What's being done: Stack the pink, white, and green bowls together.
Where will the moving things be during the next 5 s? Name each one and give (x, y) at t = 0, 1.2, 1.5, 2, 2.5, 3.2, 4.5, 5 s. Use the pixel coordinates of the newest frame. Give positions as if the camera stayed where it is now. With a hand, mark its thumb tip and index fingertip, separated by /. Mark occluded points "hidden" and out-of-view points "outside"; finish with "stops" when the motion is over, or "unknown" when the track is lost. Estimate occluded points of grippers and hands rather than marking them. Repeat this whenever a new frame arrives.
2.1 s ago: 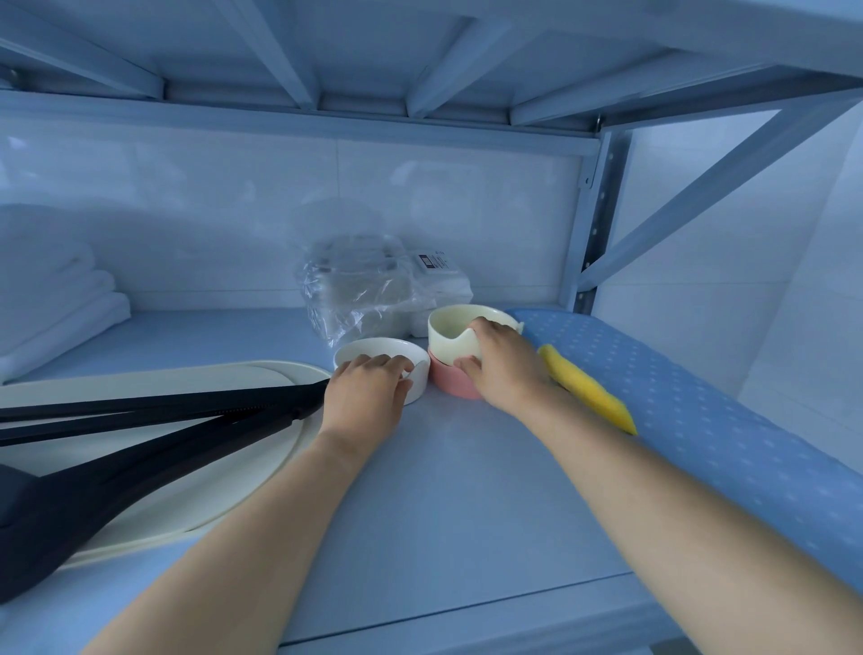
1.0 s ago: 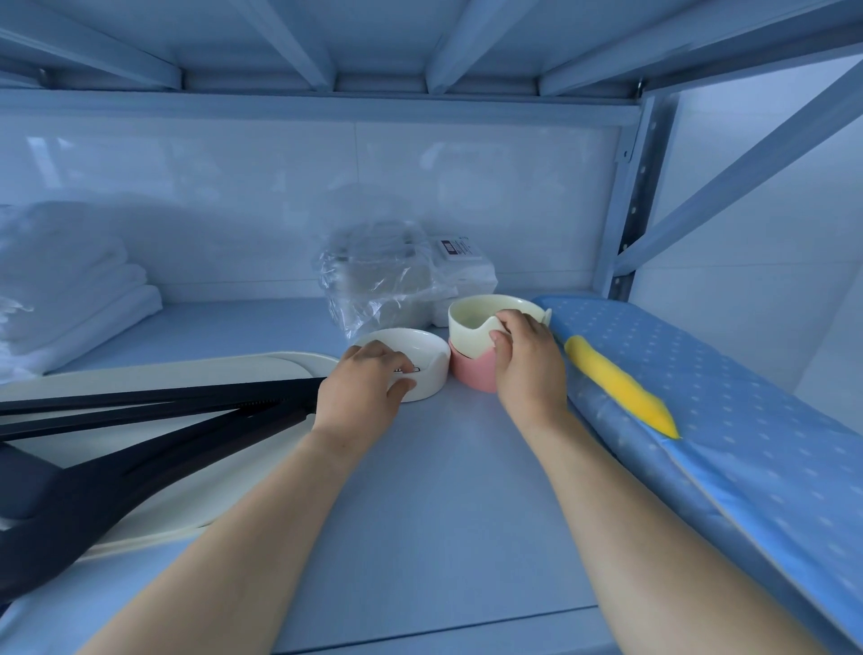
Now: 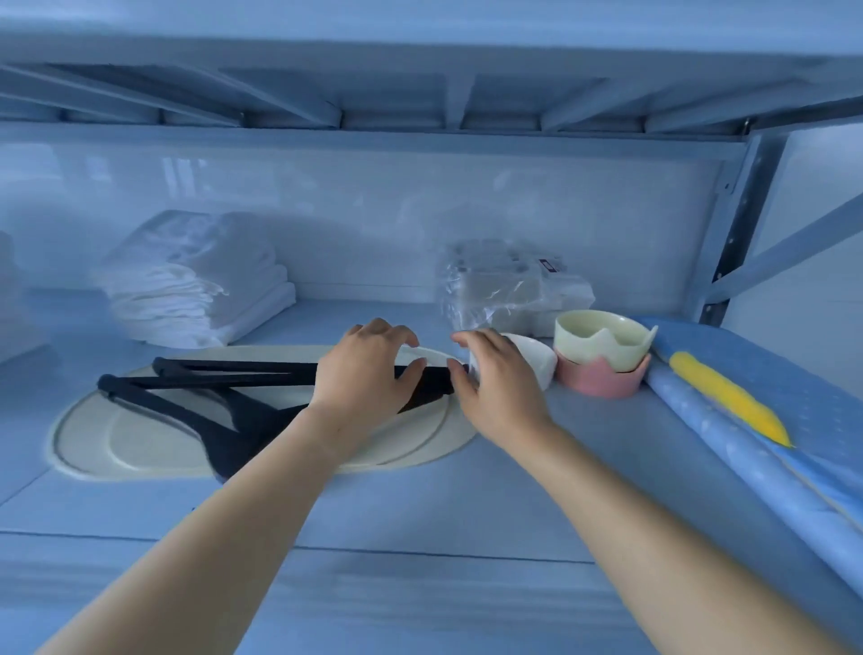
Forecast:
lime green bowl: hidden outside outside outside outside outside (362, 398) (514, 317)
left hand: (420, 353)/(415, 339) outside outside outside outside outside (318, 453)/(325, 395) (483, 333)/(484, 310)
right hand: (453, 360)/(455, 339) outside outside outside outside outside (384, 447)/(383, 423) (542, 335)/(538, 320)

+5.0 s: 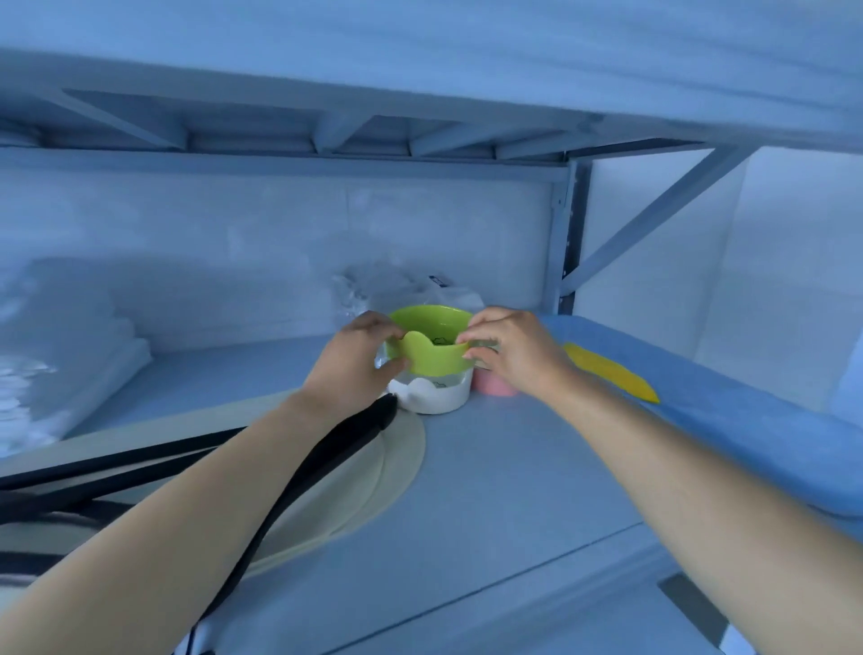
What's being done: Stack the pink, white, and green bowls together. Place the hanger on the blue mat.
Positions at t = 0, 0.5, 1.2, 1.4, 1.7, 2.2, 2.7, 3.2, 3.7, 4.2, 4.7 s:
lime green bowl: (431, 339) (430, 351) stops
black hangers: (121, 486) (121, 486) (121, 486) (121, 486) (121, 486) (121, 486) (100, 505) (151, 465) (148, 476) (125, 499) (136, 511)
left hand: (408, 361)/(403, 337) (413, 371)/(408, 352) (428, 384)/(411, 364) (427, 384)/(415, 368) (426, 385)/(409, 353) (369, 437)/(346, 403) (305, 484)/(274, 457) (302, 461)/(275, 469) (254, 498)/(232, 498) (245, 540)/(228, 527) (216, 580)/(202, 566)
right hand: (465, 353)/(458, 338) (458, 359)/(450, 351) (459, 369)/(452, 365) (447, 384)/(441, 373) (447, 377)/(440, 374) (409, 401)/(393, 384) (336, 463)/(310, 436) (339, 457)/(322, 423) (328, 446)/(308, 416) (316, 489)/(299, 441) (337, 523)/(350, 482)

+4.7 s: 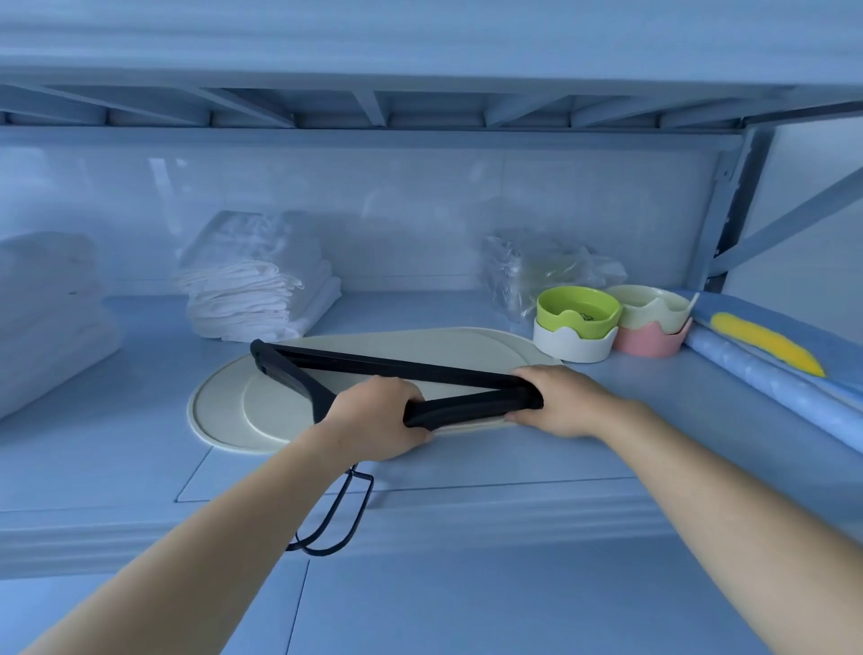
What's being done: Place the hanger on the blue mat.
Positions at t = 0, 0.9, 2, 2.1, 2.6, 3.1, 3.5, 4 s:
black hangers: (361, 385) (541, 344) outside (861, 372) (850, 374) outside outside outside
left hand: (431, 427)/(420, 417) (659, 413)/(652, 399) outside outside outside outside (849, 454)/(850, 427) (496, 466)/(502, 449)
right hand: (504, 416)/(511, 391) (780, 432)/(804, 400) outside outside outside outside outside (595, 461)/(572, 419)

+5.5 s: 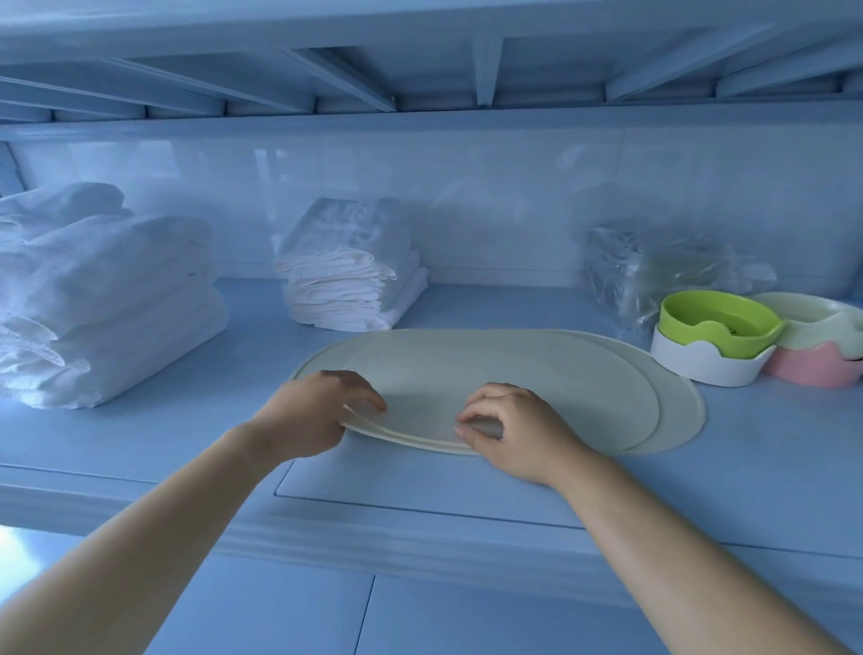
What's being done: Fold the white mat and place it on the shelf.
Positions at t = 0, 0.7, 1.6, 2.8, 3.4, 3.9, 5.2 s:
off-white oval mat: (496, 389) (511, 390) (537, 388) (558, 387) (571, 383) (576, 380) (564, 387)
left hand: (322, 415)/(385, 404) (383, 370)/(357, 346) (411, 379)/(433, 331) (551, 398)/(549, 383) (583, 384)/(580, 363) (570, 441)/(573, 408) (572, 373)/(571, 366)
right hand: (454, 427)/(456, 423) (463, 426)/(460, 422) (439, 364)/(426, 342) (657, 411)/(629, 405) (659, 405)/(629, 403) (682, 402)/(661, 396) (598, 386)/(585, 375)

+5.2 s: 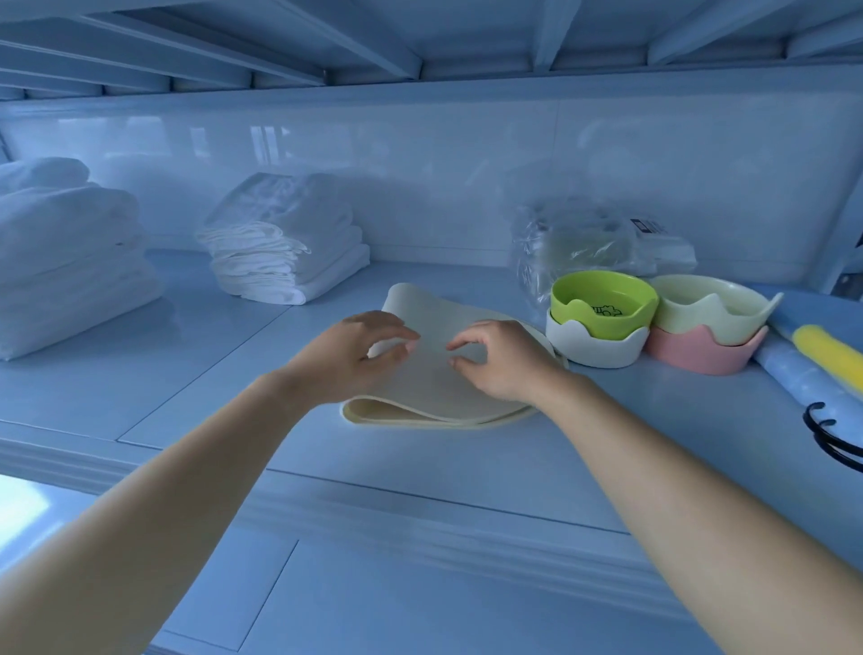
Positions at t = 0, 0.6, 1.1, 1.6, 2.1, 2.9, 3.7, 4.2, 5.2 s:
off-white oval mat: (442, 362) (445, 378) (458, 393) (461, 396) (449, 376) (452, 376) (453, 367) (453, 324) (437, 334)
left hand: (408, 344)/(421, 339) (400, 312)/(405, 299) (412, 321)/(416, 297) (402, 312)/(401, 286) (404, 303)/(416, 275) (389, 313)/(411, 288) (398, 292)/(420, 269) (415, 257)/(437, 237) (390, 275)/(412, 257)
right hand: (448, 359)/(444, 349) (431, 312)/(434, 309) (431, 322)/(438, 310) (438, 324)/(455, 304) (439, 324)/(449, 304) (459, 323)/(473, 308) (458, 322)/(471, 307) (466, 291)/(479, 268) (467, 319)/(488, 303)

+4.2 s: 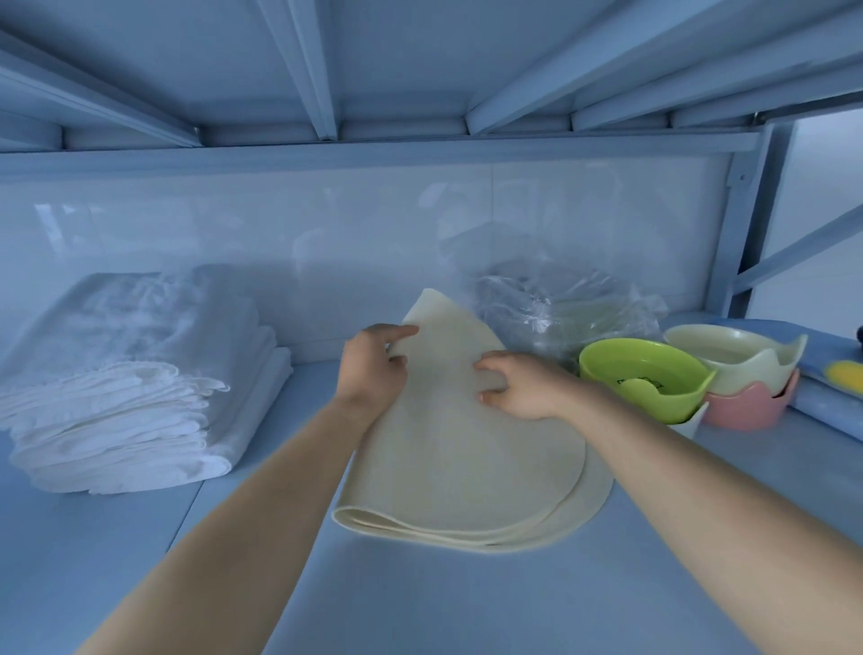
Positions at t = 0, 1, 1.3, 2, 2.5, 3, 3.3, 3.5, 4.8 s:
off-white oval mat: (465, 439) (446, 459) (446, 468) (445, 469) (456, 483) (454, 485) (453, 481) (448, 481) (427, 425)
left hand: (391, 360)/(415, 329) (357, 391)/(380, 360) (362, 409)/(373, 387) (388, 426)/(392, 404) (400, 396)/(389, 366) (372, 403)/(371, 390) (375, 401)/(371, 382) (376, 412)/(384, 383) (398, 516)/(410, 457)
right hand: (473, 392)/(472, 357) (488, 430)/(494, 399) (501, 432)/(502, 409) (494, 419)/(489, 422) (457, 413)/(473, 379) (464, 414)/(473, 383) (472, 410)/(478, 384) (479, 405)/(467, 378) (437, 524)/(426, 460)

